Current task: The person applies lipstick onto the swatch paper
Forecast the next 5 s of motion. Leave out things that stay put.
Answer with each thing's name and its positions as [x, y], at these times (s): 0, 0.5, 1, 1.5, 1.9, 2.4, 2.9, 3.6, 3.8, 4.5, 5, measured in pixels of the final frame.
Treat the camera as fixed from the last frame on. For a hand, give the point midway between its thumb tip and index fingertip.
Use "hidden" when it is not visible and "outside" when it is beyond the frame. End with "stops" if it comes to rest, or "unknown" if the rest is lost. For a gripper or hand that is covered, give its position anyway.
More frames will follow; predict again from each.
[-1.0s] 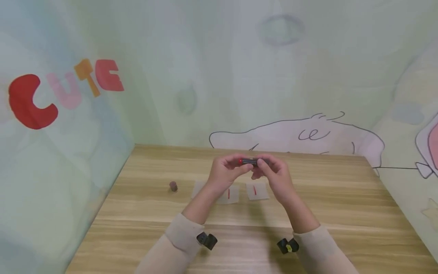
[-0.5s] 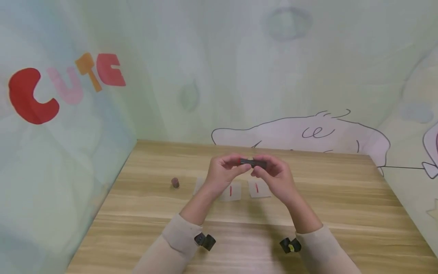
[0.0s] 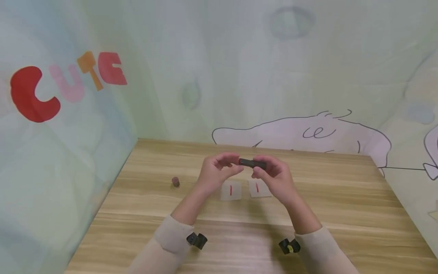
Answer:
black lipstick tube: [253, 164] [254, 162] [253, 162] [254, 163] [256, 163] [263, 157] [270, 157] [261, 165] [257, 167] [253, 172] [253, 173]
dark lipstick cap: [176, 182] [176, 182] [176, 182] [176, 182] [175, 181] [182, 162] [202, 161] [229, 168] [235, 171] [239, 172] [239, 173]
left hand: [232, 162] [188, 156] [173, 159] [169, 179] [173, 183] [181, 165] [200, 164] [226, 171] [231, 175] [237, 176] [238, 177]
right hand: [246, 165] [246, 163] [247, 164] [247, 165] [248, 164] [255, 159] [263, 158] [254, 165] [251, 167] [241, 173] [241, 174]

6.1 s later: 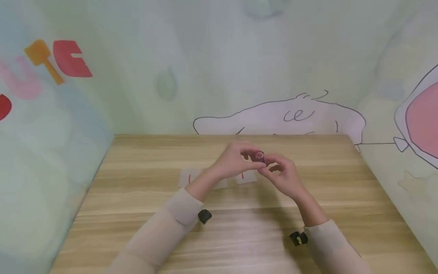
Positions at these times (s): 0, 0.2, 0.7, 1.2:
black lipstick tube: [261, 162] [268, 163] [271, 164] [270, 169]
dark lipstick cap: [259, 157] [267, 158] [268, 159] [265, 165]

